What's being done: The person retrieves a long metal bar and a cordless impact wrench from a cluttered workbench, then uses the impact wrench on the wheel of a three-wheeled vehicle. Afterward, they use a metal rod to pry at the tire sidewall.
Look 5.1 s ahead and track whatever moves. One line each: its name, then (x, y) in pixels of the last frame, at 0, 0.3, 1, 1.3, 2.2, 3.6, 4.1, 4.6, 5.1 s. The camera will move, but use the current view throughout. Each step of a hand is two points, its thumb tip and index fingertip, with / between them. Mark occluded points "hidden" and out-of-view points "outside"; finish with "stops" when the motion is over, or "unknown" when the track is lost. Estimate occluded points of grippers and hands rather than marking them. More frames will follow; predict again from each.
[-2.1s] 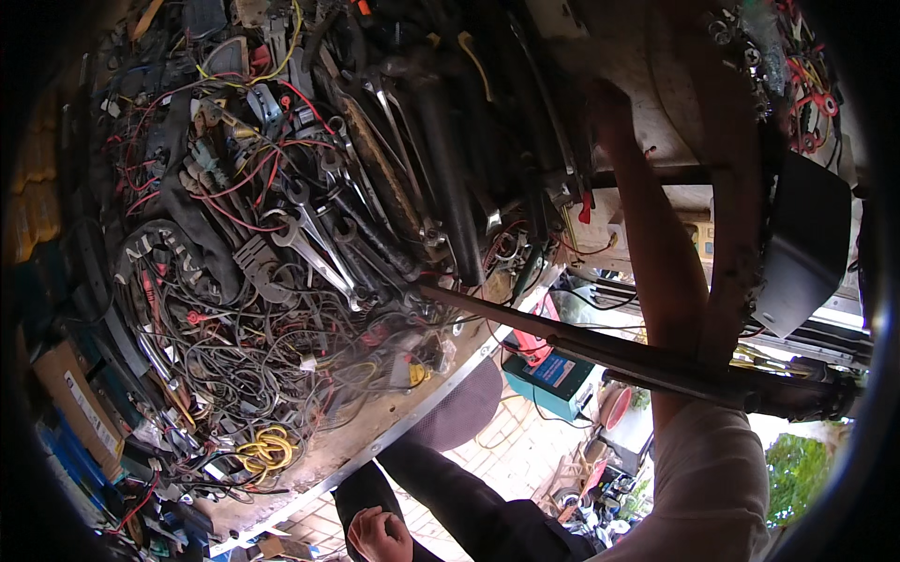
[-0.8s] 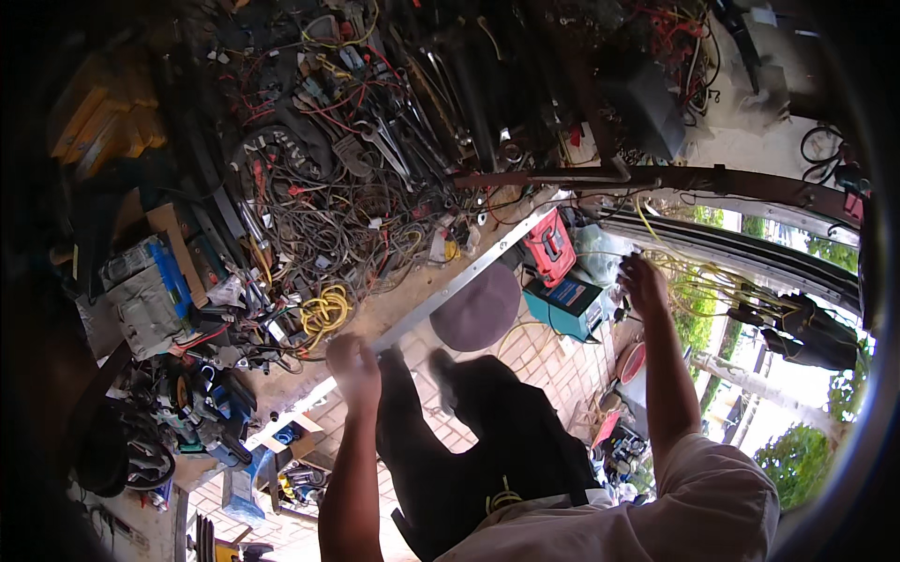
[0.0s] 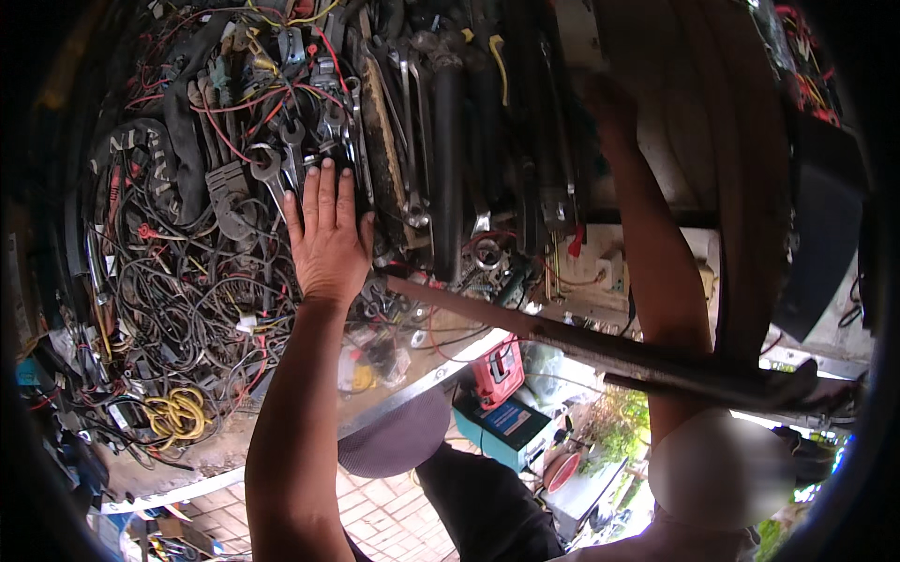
long black metal bar with brackets: hidden hidden hidden hidden outside outside (594, 61) (608, 307) (598, 404)
right hand: (593, 86)/(588, 84) (562, 67)/(562, 61) (559, 69)/(559, 51) (559, 74)/(553, 57) (553, 39)/(547, 21) (555, 6)/(569, 13) (601, 131)/(618, 123) (606, 334)/(609, 329) (602, 436)/(593, 448)

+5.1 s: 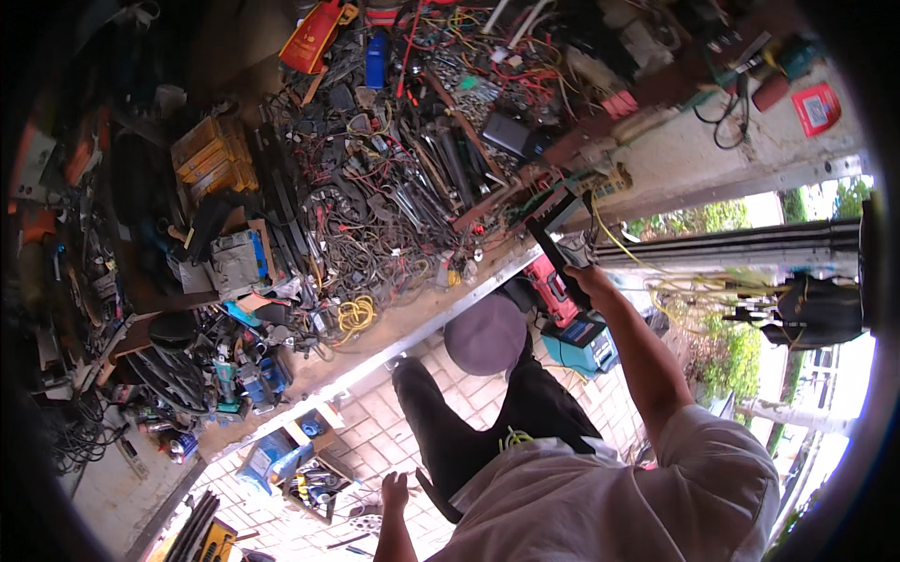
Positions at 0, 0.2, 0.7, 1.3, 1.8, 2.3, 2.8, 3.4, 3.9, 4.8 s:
long black metal bar with brackets: (553, 250) (556, 296) (522, 463) (461, 550) (448, 538) (398, 510) (429, 513) (411, 515) (404, 516) (420, 514)
teal cordless angle grinder: (225, 382) (225, 382) (225, 382) (225, 382) (225, 382) (225, 382) (225, 382) (225, 382) (224, 384) (225, 416)
left hand: (403, 473)/(394, 471) (401, 464)/(398, 461) (496, 476)/(510, 452) (445, 547)/(451, 548) (453, 532)/(452, 535) (402, 502)/(403, 507) (433, 508)/(434, 507) (414, 507)/(417, 510) (407, 508)/(409, 511) (425, 506)/(426, 510)
right hand: (564, 269)/(566, 281) (566, 303)/(565, 315) (550, 447)/(556, 461) (492, 430)/(500, 417) (323, 375)/(335, 368) (207, 309)/(212, 301) (203, 315)/(209, 308) (193, 296)/(197, 283) (247, 368)/(229, 360) (234, 409)/(229, 403)

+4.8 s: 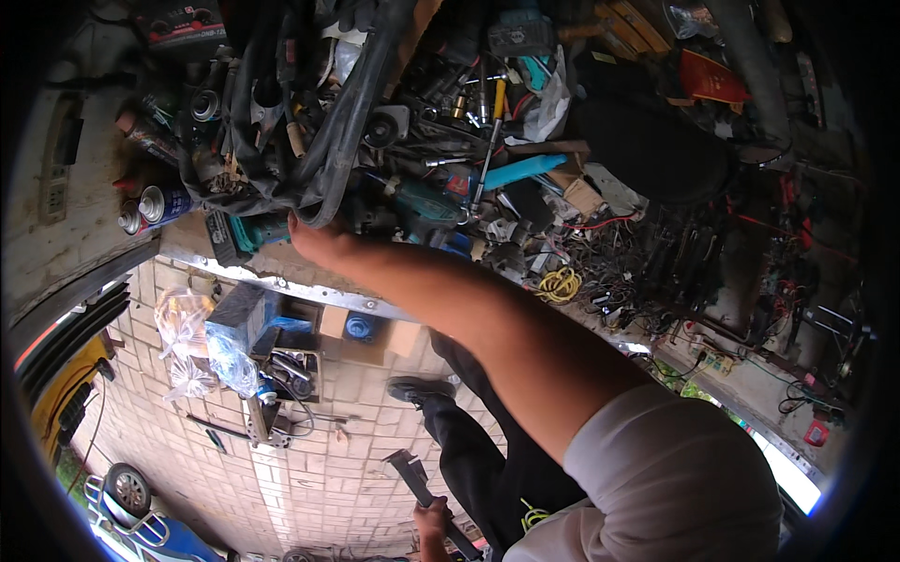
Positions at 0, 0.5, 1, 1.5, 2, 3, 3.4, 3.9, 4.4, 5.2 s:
long black metal bar with brackets: (429, 504) (419, 491) (416, 494) (415, 494) (420, 497) (422, 495) (418, 491) (420, 488) (422, 495) outside
large dark impact socket: hidden hidden hidden hidden hidden hidden hidden hidden (518, 95) outside
teal cordless angle grinder: (274, 230) (294, 223) stops
black and red cordless power tool: hidden (473, 62) (501, 39) (533, 126) hidden hidden hidden hidden hidden hidden
yellow-handled hand tool: (499, 98) (499, 98) (499, 98) (499, 98) (499, 98) (502, 91) (473, 103) stops
left hand: (443, 499)/(439, 502) (431, 489)/(431, 487) (428, 495)/(429, 493) (427, 492)/(428, 493) (438, 496)/(433, 500) (437, 491)/(436, 494) (433, 489)/(430, 493) (437, 487)/(432, 490) (437, 490)/(431, 493) outside
right hand: (300, 233)/(298, 219) (453, 50)/(474, 48) (482, 46)/(491, 48) (526, 135)/(534, 133) outside (494, 103)/(497, 106) (476, 100)/(478, 95) (513, 82)/(516, 85) (519, 98)/(529, 109) outside

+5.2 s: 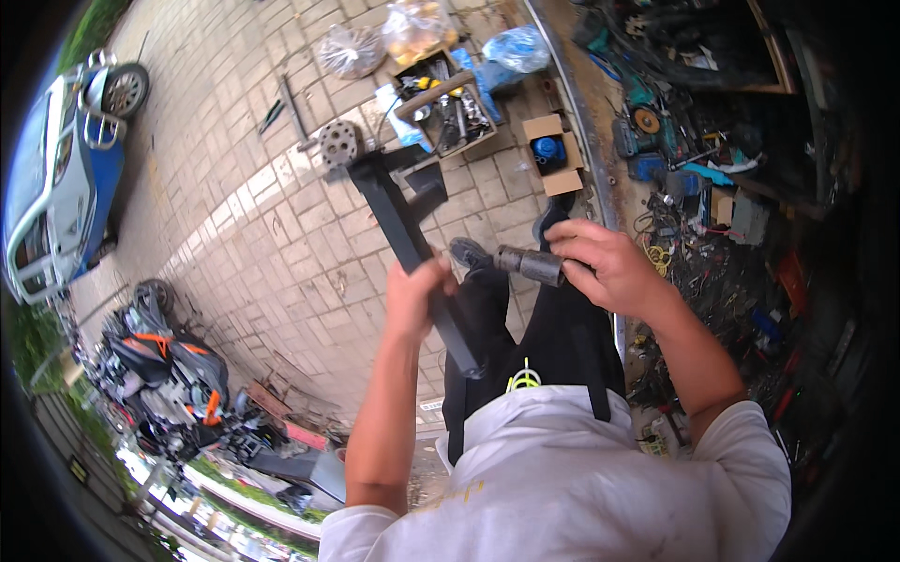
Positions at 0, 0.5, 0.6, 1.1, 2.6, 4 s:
long black metal bar with brackets: (412, 256) (344, 313) (349, 320) (347, 330) (471, 290) (497, 256)
large dark impact socket: (530, 264) (461, 373) (458, 378) (434, 354) (523, 348) (557, 341)
left hand: (441, 264)/(438, 269) (323, 289)/(327, 300) (329, 298)/(333, 309) (326, 309)/(331, 317) (454, 250)/(457, 259) (489, 221)/(490, 228)
right hand: (570, 267)/(567, 260) (430, 330)/(436, 347) (424, 352)/(429, 360) (427, 374)/(444, 353) (672, 175)/(670, 184) (675, 160)/(676, 172)

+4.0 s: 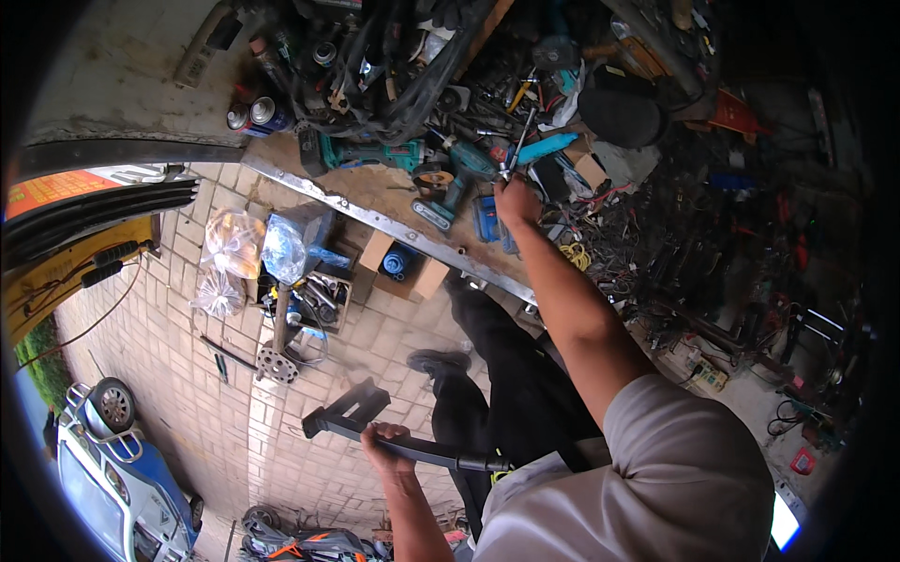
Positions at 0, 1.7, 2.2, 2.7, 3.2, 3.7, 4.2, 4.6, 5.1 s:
long black metal bar with brackets: (392, 444) (408, 441) (416, 422) (429, 415) (408, 434) (392, 442) (360, 475) (343, 531) (321, 543)
blue cordless impact wrench: (503, 225) (503, 225) (503, 225) (503, 225) (503, 225) (515, 210) (427, 479) outside outside
large dark impact socket: (482, 462) (499, 461) (510, 452) (524, 442) (497, 453) (458, 429) (393, 447) (355, 514) (306, 556)
small chrome socket: (505, 173) (499, 156) (509, 161) (516, 128) (522, 94) hidden hidden hidden hidden
left hand: (369, 425)/(373, 430) (389, 422)/(392, 428) (405, 403)/(408, 410) (423, 398)/(433, 401) (392, 416)/(398, 423) (362, 430)/(370, 433) (335, 475)/(345, 479) (329, 533)/(335, 534) (313, 544)/(317, 544)
right hand: (498, 177)/(511, 182) (486, 166)/(493, 175) (502, 156)/(508, 171) (504, 138)/(506, 140) (520, 95)/(530, 109) (493, 213)/(511, 192) (465, 468)/(439, 453) outside outside

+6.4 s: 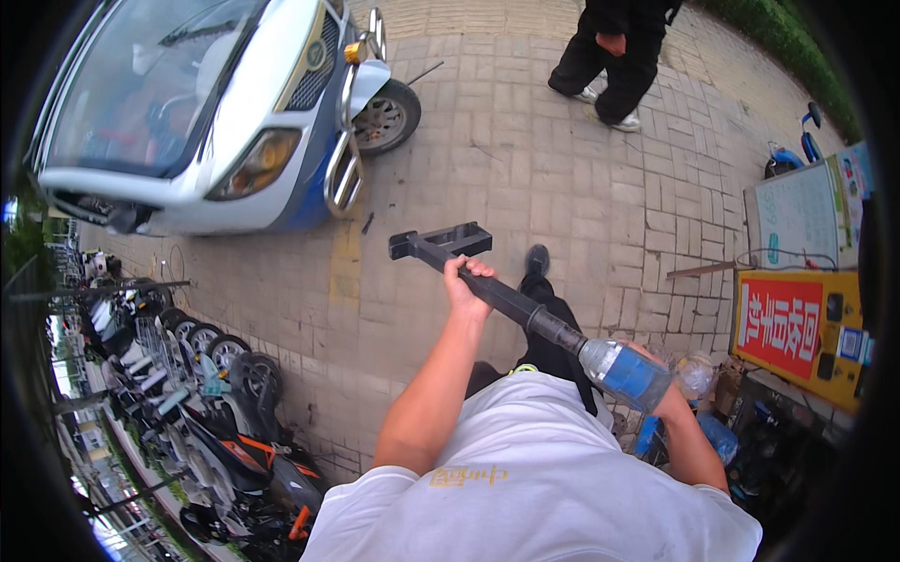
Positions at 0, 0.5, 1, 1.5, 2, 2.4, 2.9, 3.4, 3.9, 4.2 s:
long black metal bar with brackets: (468, 277) (469, 148) (454, 113) (460, 132) (437, 163) (416, 175) (418, 173) (418, 167) (422, 158) (421, 158)
blue cordless impact wrench: (626, 374) (611, 130) (548, 47) (513, 62) (501, 113) (501, 149) (510, 162) (497, 145) (501, 146) (511, 157)
large dark impact socket: (557, 332) (547, 146) (511, 86) (497, 99) (480, 141) (471, 161) (480, 167) (478, 154) stops
left hand: (461, 255)/(464, 264) (459, 134)/(461, 140) (443, 107)/(447, 111) (448, 129)/(453, 131) (426, 156)/(431, 160) (410, 165)/(415, 170) (413, 166)/(419, 169) (417, 164)/(421, 167) (515, 193)/(494, 177) (507, 162)/(504, 160)
right hand: (611, 397)/(611, 349) (611, 177)/(608, 131) (565, 71)/(546, 61) (531, 75)/(510, 70) (517, 124)/(495, 117) (512, 158)/(492, 151) (521, 161)/(505, 163) (424, 163)/(423, 163) stops

